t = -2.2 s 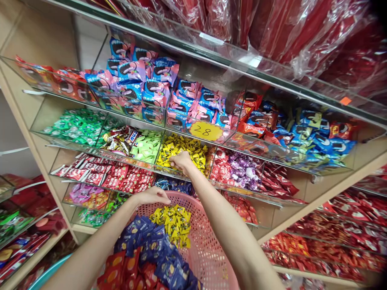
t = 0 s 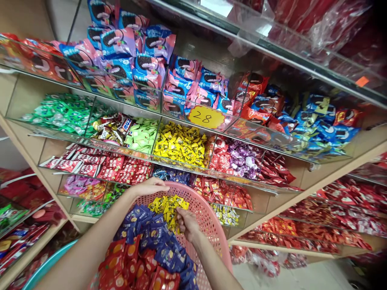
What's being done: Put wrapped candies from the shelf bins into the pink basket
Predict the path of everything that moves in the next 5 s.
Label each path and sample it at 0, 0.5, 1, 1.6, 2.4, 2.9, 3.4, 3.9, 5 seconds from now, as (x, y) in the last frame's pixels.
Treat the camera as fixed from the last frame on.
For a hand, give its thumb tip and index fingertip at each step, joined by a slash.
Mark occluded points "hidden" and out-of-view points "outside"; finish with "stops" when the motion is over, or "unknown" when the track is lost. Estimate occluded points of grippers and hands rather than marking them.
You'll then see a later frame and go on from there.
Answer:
pink plastic basket: (162, 250) (165, 246) (165, 241) (163, 248) (158, 257) stops
yellow wrapped candy: hidden hidden (178, 156) (173, 180) (167, 196) (167, 193) (168, 197) (168, 196) (187, 225)
right hand: (178, 207)/(178, 213) (184, 174)/(184, 182) (177, 159)/(176, 157) (181, 182)/(181, 183) (170, 196)/(172, 199) (172, 193)/(172, 197) (171, 194)/(171, 198) (171, 194)/(170, 197) (186, 224)/(189, 227)

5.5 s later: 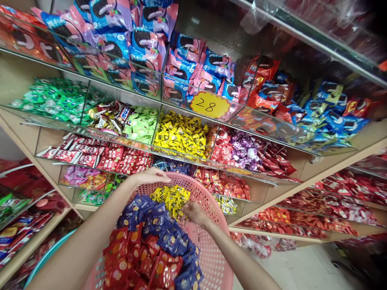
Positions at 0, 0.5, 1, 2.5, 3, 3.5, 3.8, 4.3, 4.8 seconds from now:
yellow wrapped candy: hidden hidden (178, 145) (172, 179) (169, 180) (169, 181) (169, 182) (169, 183) (180, 195)
left hand: (170, 181)/(170, 182) (170, 181)/(169, 183) (170, 181)/(169, 183) (165, 186)/(169, 184) (168, 184)/(165, 186) (168, 185)/(164, 187) (168, 186)/(164, 187) (168, 187)/(165, 188) (171, 178)/(169, 185)
right hand: (179, 208)/(183, 211) (183, 180)/(187, 185) (180, 152)/(178, 147) (177, 178)/(179, 180) (175, 180)/(174, 182) (176, 180)/(174, 183) (174, 182)/(172, 182) (175, 179)/(174, 181) (182, 194)/(182, 193)

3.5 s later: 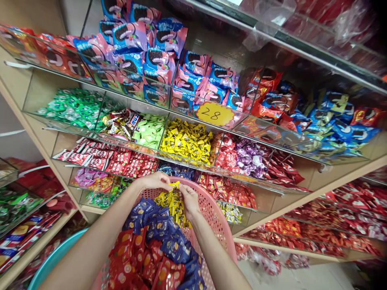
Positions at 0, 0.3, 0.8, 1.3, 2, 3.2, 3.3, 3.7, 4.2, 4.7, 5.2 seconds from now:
pink plastic basket: (164, 246) (164, 247) (164, 246) (165, 246) (165, 246) (170, 238) (170, 237) (170, 238) (165, 241) stops
yellow wrapped candy: (175, 185) (174, 186) (175, 187) (185, 200) (185, 216) hidden hidden hidden hidden hidden hidden
yellow wrapped candy: hidden hidden hidden hidden hidden (189, 153) (188, 152) (197, 148) (176, 189) stops
right hand: (181, 185)/(179, 188) (179, 186)/(177, 187) (181, 184)/(179, 186) (187, 199)/(187, 198) (189, 219)/(188, 214) (190, 152)/(192, 152) (189, 152)/(190, 152) (196, 147)/(194, 150) (183, 189)/(183, 194) (179, 191)/(179, 195) (180, 190)/(179, 194)

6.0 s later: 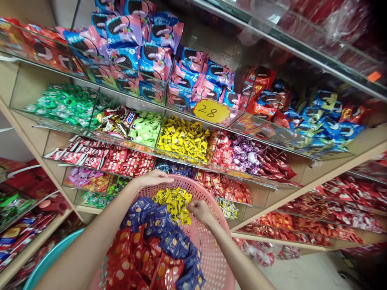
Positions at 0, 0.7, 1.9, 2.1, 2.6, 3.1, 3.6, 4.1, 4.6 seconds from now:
pink plastic basket: (163, 243) (163, 239) (170, 234) (170, 235) (166, 237) (165, 238) (164, 239) (169, 228) (162, 237)
yellow wrapped candy: hidden hidden (194, 150) (195, 147) (172, 181) (172, 186) (172, 185) (170, 187) (184, 187)
right hand: (188, 206)/(193, 212) (186, 205)/(188, 210) (196, 154)/(194, 157) (197, 147)/(194, 149) (180, 178)/(179, 178) (178, 183)/(178, 184) (179, 181)/(178, 184) (173, 182)/(173, 184) (187, 184)/(187, 184)

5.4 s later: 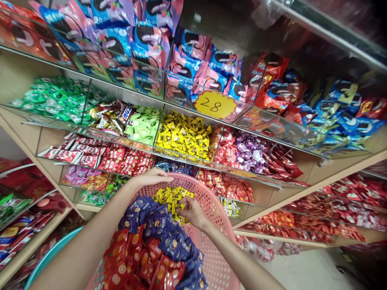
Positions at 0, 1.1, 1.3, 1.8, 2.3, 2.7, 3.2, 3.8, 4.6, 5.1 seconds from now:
pink plastic basket: (163, 242) (169, 234) (170, 232) (163, 250) stops
yellow wrapped candy: hidden (177, 130) (176, 136) (174, 182) (173, 180) (174, 181) (174, 180) (172, 184) (174, 186) (182, 181)
left hand: (172, 180)/(169, 184) (172, 178)/(166, 184) (172, 178)/(165, 185) (166, 182)/(171, 182) (171, 184)/(168, 186) (171, 184)/(167, 186) (170, 186)/(164, 187) (171, 188)/(167, 189) (172, 185)/(170, 186) (173, 184)/(174, 184)
right hand: (177, 211)/(180, 205) (177, 142)/(176, 138) (176, 138)/(177, 135) (174, 183)/(175, 179) (173, 178)/(175, 182) (179, 181)/(178, 185) (180, 181)/(178, 185) (179, 182)/(177, 181) (180, 182)/(179, 183) (183, 182)/(182, 182)

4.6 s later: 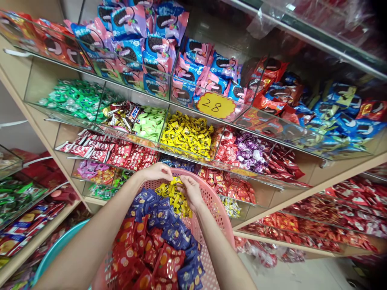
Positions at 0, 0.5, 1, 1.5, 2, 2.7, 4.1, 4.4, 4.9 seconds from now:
pink plastic basket: (164, 238) (164, 238) (164, 239) (165, 238) (166, 235) (169, 229) stops
yellow wrapped candy: (177, 180) (184, 177) (181, 183) (177, 179) (177, 180) hidden hidden hidden hidden
yellow wrapped candy: hidden hidden hidden hidden hidden (202, 141) (177, 178) stops
right hand: (182, 177)/(181, 178) (184, 177)/(184, 177) (181, 183)/(183, 181) (173, 179)/(176, 180) (176, 181)/(179, 178) (204, 143)/(201, 142) (180, 182)/(181, 187) (180, 181)/(182, 187) (183, 181)/(184, 185)

